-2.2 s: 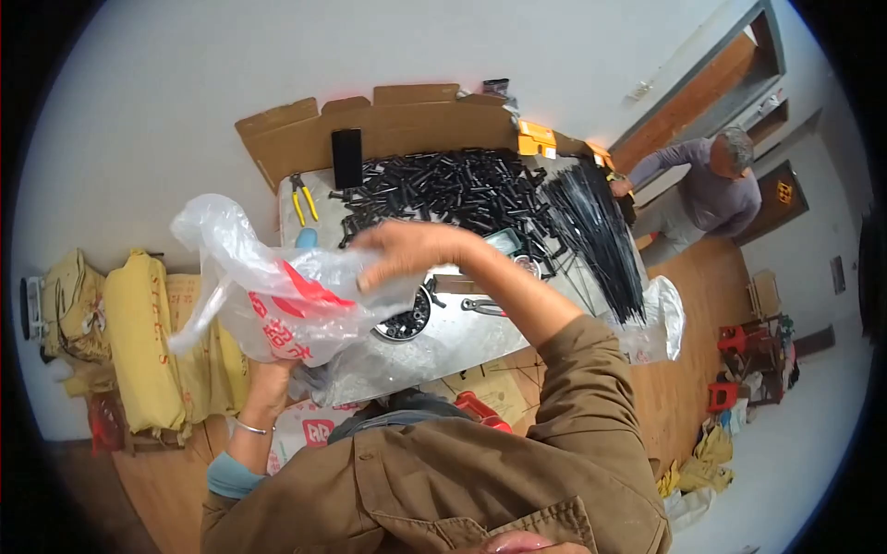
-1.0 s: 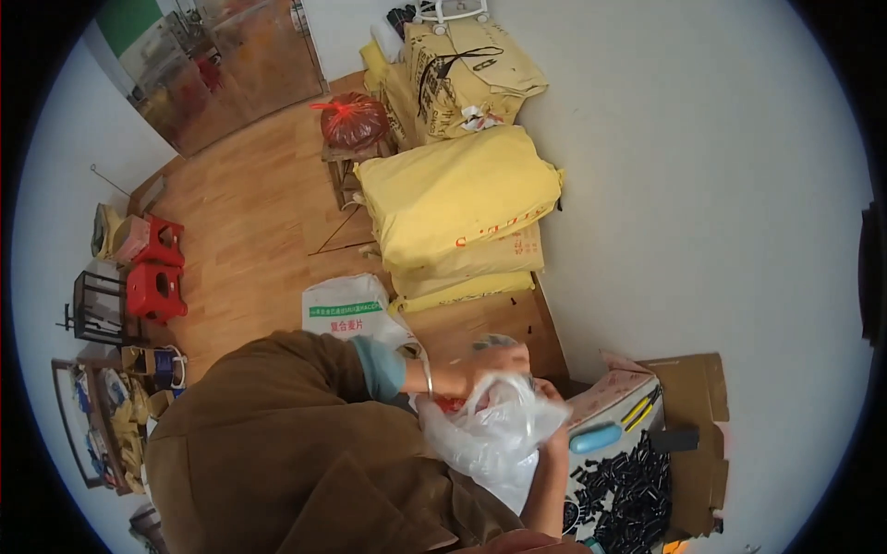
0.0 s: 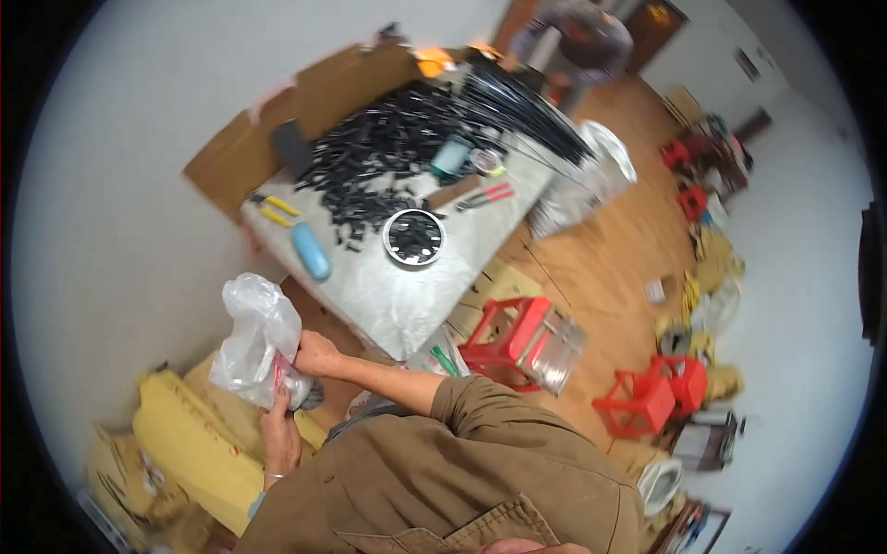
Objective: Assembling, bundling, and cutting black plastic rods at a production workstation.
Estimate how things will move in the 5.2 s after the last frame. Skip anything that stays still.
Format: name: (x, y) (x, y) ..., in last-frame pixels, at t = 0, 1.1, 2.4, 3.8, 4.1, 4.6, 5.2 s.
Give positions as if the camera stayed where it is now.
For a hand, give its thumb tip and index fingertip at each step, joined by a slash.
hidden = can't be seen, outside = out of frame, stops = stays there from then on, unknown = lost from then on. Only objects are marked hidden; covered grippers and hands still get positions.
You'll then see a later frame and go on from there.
translucent plastic bag with red print: (261, 346) (207, 392) (142, 444) stops
round metal bowl of black rings: (413, 238) (413, 238) (413, 238) (413, 238) (411, 240) (396, 265) (402, 241)
left hand: (279, 390)/(275, 374) (242, 445)/(224, 429) (194, 480)/(189, 479) (385, 261)/(375, 260) (393, 250)/(381, 250) (379, 286)/(371, 279) (404, 238)/(394, 233)
right hand: (282, 358)/(286, 350) (220, 420)/(217, 410) (292, 447)/(289, 434) (493, 417)/(491, 408) (512, 377)/(514, 369) (505, 330)/(504, 322) (519, 170)/(514, 170)

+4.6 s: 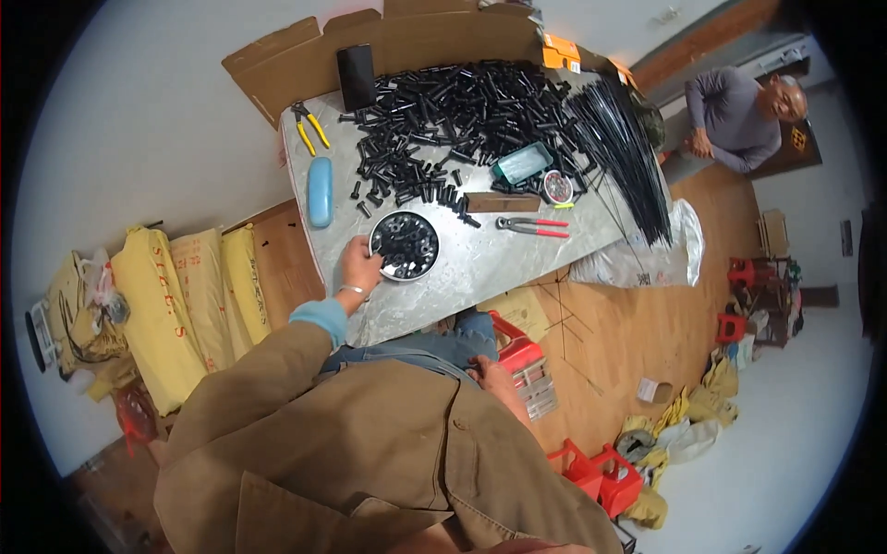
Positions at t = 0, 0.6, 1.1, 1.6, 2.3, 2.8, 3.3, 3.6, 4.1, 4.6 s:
bundle of thin black rods: hidden hidden hidden hidden hidden hidden hidden hidden (635, 137) (662, 115)
left hand: (376, 258)/(372, 246) (416, 229)/(409, 219) (486, 254)/(484, 246) (444, 438)/(441, 437) (370, 201)/(350, 199) (397, 184)/(375, 174) (367, 324)/(347, 313) (393, 309)/(372, 295) (500, 228)/(500, 219) (476, 207)/(471, 202)
right hand: (470, 371)/(476, 361) (586, 216)/(581, 212) (557, 194)/(552, 190) (469, 231)/(463, 228) (400, 117)/(396, 96) (460, 112)/(458, 93) (574, 116)/(582, 107) (626, 152)/(638, 150) (632, 139)/(640, 139) (662, 133)/(664, 132)

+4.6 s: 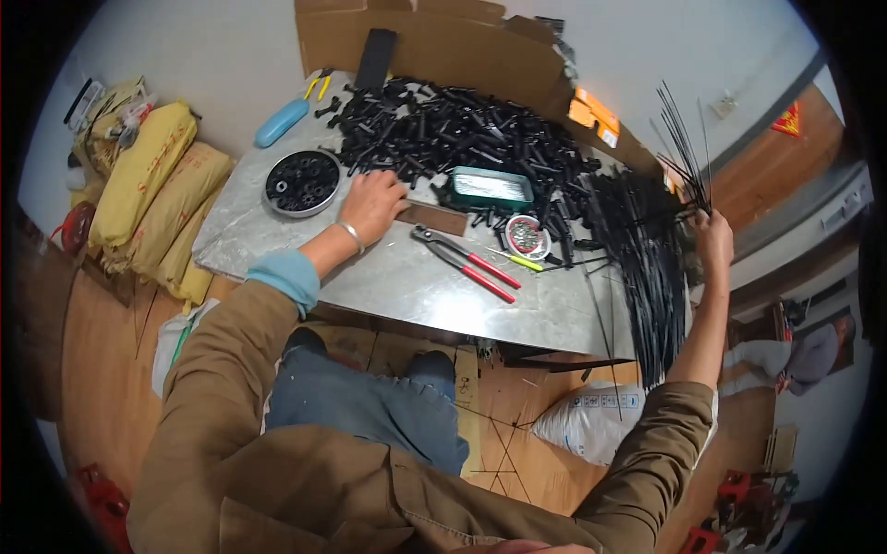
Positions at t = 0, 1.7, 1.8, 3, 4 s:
bundle of thin black rods: (696, 187) (426, 222) (430, 226) (408, 247) (402, 225)
left hand: (406, 207)/(404, 199) (453, 166)/(472, 173) (462, 187)/(480, 192) (442, 224)/(457, 224) (414, 249)/(452, 246)
right hand: (693, 210)/(698, 217) (418, 341)/(404, 323) (418, 340)/(404, 322) (464, 311)/(456, 314) (401, 240)/(384, 196)

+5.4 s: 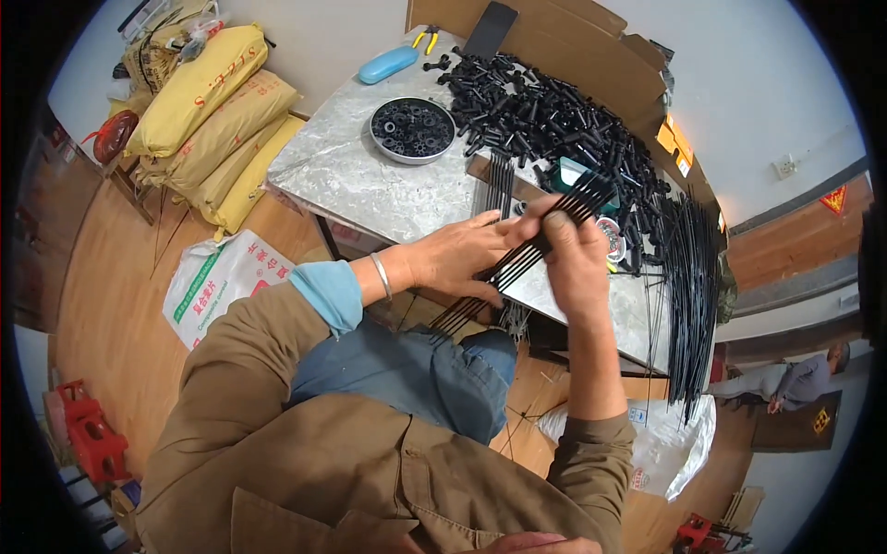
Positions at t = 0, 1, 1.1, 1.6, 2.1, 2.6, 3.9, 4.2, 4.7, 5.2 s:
bundle of thin black rods: (520, 256) (506, 237) (507, 235) (505, 226) (503, 225) (506, 232) (510, 240) stops
thin silver wire: hidden hidden hidden hidden (583, 170) (573, 198) (572, 193) (569, 193) (567, 193) hidden
left hand: (499, 302)/(520, 252) (542, 211)/(547, 210) (548, 213)/(552, 212) (547, 201)/(553, 205) (548, 196)/(559, 200) (555, 198)/(565, 201) (562, 210)/(568, 211) (562, 210)/(568, 210) (562, 211)/(567, 214) (563, 217)/(567, 221)
right hand: (551, 213)/(533, 212) (539, 216)/(533, 194) (565, 191)/(561, 179) (589, 183)/(591, 182) (604, 182)/(600, 173) (586, 207)/(590, 196) (587, 206)/(591, 194) (586, 206)/(590, 194) (582, 203)/(584, 195) (574, 206)/(583, 201)

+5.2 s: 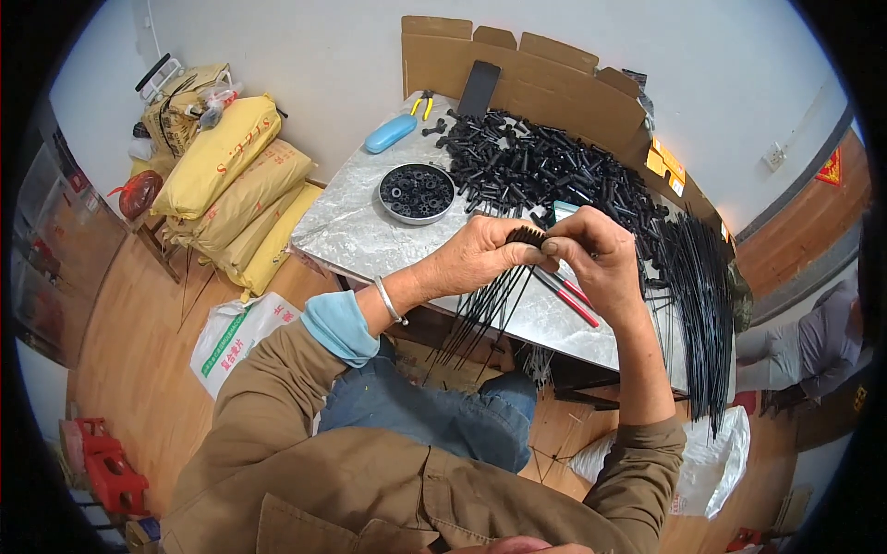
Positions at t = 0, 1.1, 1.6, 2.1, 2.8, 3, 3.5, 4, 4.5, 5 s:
bundle of thin black rods: (499, 284) (499, 281) (500, 284) (499, 286) (509, 293) (505, 290) (502, 295) (494, 286) (504, 310) (506, 315)
thin silver wire: hidden hidden hidden hidden hidden hidden hidden (508, 196) (585, 263) (588, 300)
left hand: (542, 255)/(549, 258) (530, 264)/(538, 242) (532, 273)/(539, 246) (538, 270)/(541, 249) (503, 333)/(504, 278) (502, 332)/(503, 268) (495, 336)/(504, 266) (490, 328)/(501, 263) (483, 340)/(497, 278) (486, 345)/(500, 282)
right hand: (552, 244)/(558, 238) (540, 238)/(555, 233) (534, 243)/(557, 236) (528, 241)/(558, 233) (522, 226)/(537, 225) (529, 231)/(539, 227) (537, 223)/(544, 221) (518, 212)/(525, 210) (531, 197)/(531, 199) (538, 208)/(540, 206)

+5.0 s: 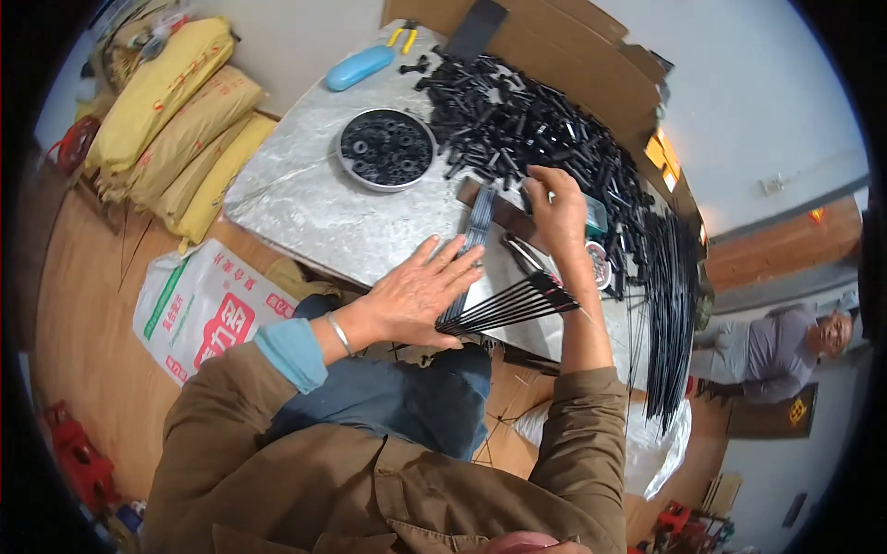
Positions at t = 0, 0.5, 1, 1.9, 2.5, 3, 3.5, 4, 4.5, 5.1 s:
bundle of thin black rods: (478, 307) (439, 271) (451, 261) (463, 302) (468, 298) (465, 312) (461, 309) hidden hidden (465, 308)
thin silver wire: (574, 302) hidden hidden (558, 309) (546, 253) (536, 305) (551, 299) hidden hidden (560, 270)
left hand: (453, 339)/(474, 269) (430, 320)/(473, 256) (434, 329)/(464, 259) (448, 336)/(471, 263) stops
right hand: (527, 183)/(527, 179) (452, 491)/(439, 493) (455, 506)/(445, 507) (564, 195)/(565, 195) (515, 192)/(512, 182) (506, 189)/(505, 186) (503, 191)/(503, 188) (505, 189)/(506, 188) (510, 191)/(506, 186) (504, 185)/(501, 177)

